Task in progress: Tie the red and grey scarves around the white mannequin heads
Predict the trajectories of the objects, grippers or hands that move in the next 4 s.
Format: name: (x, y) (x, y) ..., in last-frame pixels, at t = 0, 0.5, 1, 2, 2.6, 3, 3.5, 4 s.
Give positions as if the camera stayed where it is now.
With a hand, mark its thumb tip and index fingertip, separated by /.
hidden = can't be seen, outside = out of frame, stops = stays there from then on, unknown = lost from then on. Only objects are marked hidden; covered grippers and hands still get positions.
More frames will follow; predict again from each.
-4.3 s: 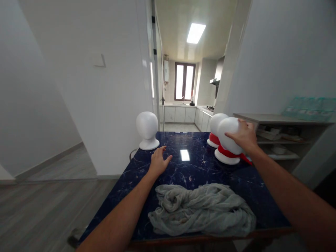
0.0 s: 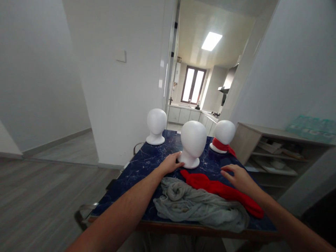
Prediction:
white mannequin head: (193, 143) (190, 143) (181, 140) (149, 136) stops
white mannequin head: (224, 135) (224, 135) (224, 135) (224, 135) (224, 135) (222, 135) (222, 136) (197, 139)
left hand: (183, 164)/(182, 153) (189, 162)/(182, 146) (185, 155)/(177, 145) unknown
right hand: (221, 172)/(220, 172) (236, 170)/(238, 177) (235, 170)/(238, 177) (233, 170)/(235, 176) (230, 146)/(241, 141) (221, 126)/(234, 122) (217, 130)/(231, 124) (195, 133)/(211, 122)

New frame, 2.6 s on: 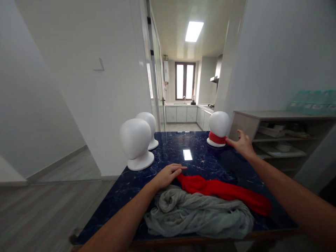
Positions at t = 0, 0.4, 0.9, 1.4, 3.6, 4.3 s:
white mannequin head: (219, 128) (218, 128) (217, 129) (189, 138) (182, 143) (182, 143)
red scarf: (218, 139) (218, 139) (218, 139) (218, 139) (268, 181) (215, 181)
left hand: (182, 170)/(187, 168) (177, 160)/(182, 164) (176, 158)/(177, 158) (180, 165)/(175, 151) (166, 161)/(165, 161) (163, 167)/(163, 165)
right hand: (227, 139)/(238, 131) (214, 118)/(228, 111) (210, 124)/(225, 114) (184, 132)/(200, 117) outside (181, 185)/(181, 181)

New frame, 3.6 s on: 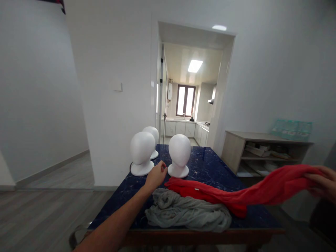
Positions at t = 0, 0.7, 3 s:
red scarf: (252, 194) (206, 192) (196, 195)
right hand: (293, 170)/(290, 169) (177, 189)/(176, 187) (225, 176)/(225, 176)

